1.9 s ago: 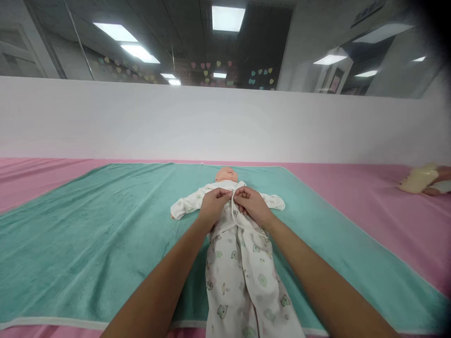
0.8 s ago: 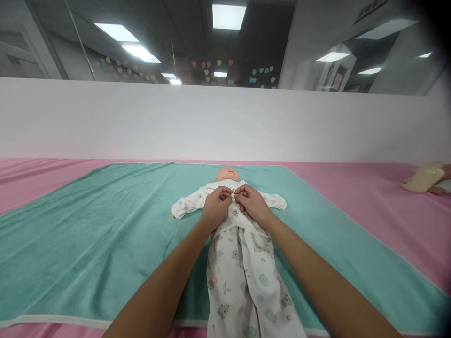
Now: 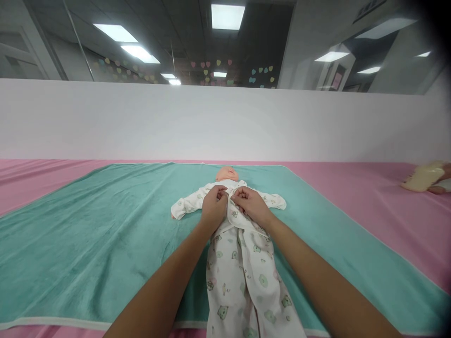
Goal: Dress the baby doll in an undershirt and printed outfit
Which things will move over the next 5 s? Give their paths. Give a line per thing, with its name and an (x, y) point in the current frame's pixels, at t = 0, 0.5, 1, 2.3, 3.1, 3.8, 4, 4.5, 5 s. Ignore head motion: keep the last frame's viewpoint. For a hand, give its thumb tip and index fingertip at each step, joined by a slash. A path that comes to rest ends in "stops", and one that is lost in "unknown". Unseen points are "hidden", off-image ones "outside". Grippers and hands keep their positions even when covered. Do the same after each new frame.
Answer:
left hand: (224, 196)/(228, 191) (219, 195)/(221, 191) (217, 195)/(221, 190) (218, 192)/(219, 192) (232, 176)/(230, 173) (230, 175)/(229, 174) (230, 175)/(229, 174) stops

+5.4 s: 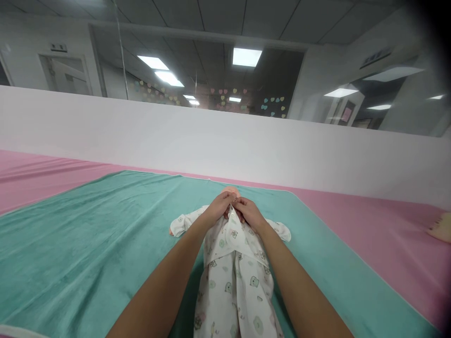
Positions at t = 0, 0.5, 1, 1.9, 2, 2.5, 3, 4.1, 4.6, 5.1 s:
left hand: (237, 198)/(237, 201) (233, 202)/(235, 199) (232, 200)/(234, 199) (226, 200)/(226, 203) (226, 201)/(225, 203) (226, 199)/(224, 201) (225, 202)/(226, 201) (228, 200)/(230, 199) (227, 199)/(230, 205) (225, 201)/(227, 205)
right hand: (234, 202)/(235, 208) (234, 203)/(236, 207) (236, 201)/(236, 207) (233, 196)/(229, 192) (232, 196)/(228, 191) (230, 195)/(228, 203) (233, 202)/(231, 197) (230, 197)/(231, 199) stops

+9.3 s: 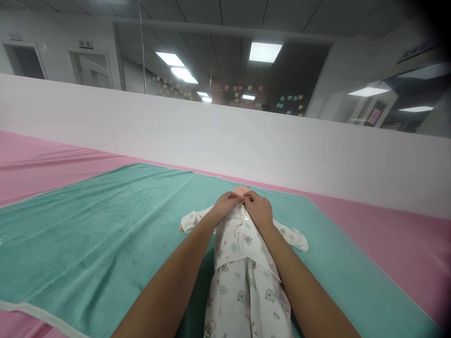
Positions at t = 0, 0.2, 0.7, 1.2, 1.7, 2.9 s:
left hand: (242, 200)/(241, 200) (243, 206)/(242, 200) (244, 201)/(243, 202) (241, 204)/(242, 201) (244, 215)/(249, 203) (250, 212)/(256, 209)
right hand: (250, 198)/(245, 197) (250, 198)/(245, 196) (247, 200)/(241, 199) (248, 200)/(243, 201) (247, 206)/(242, 203) (258, 245)/(250, 225)

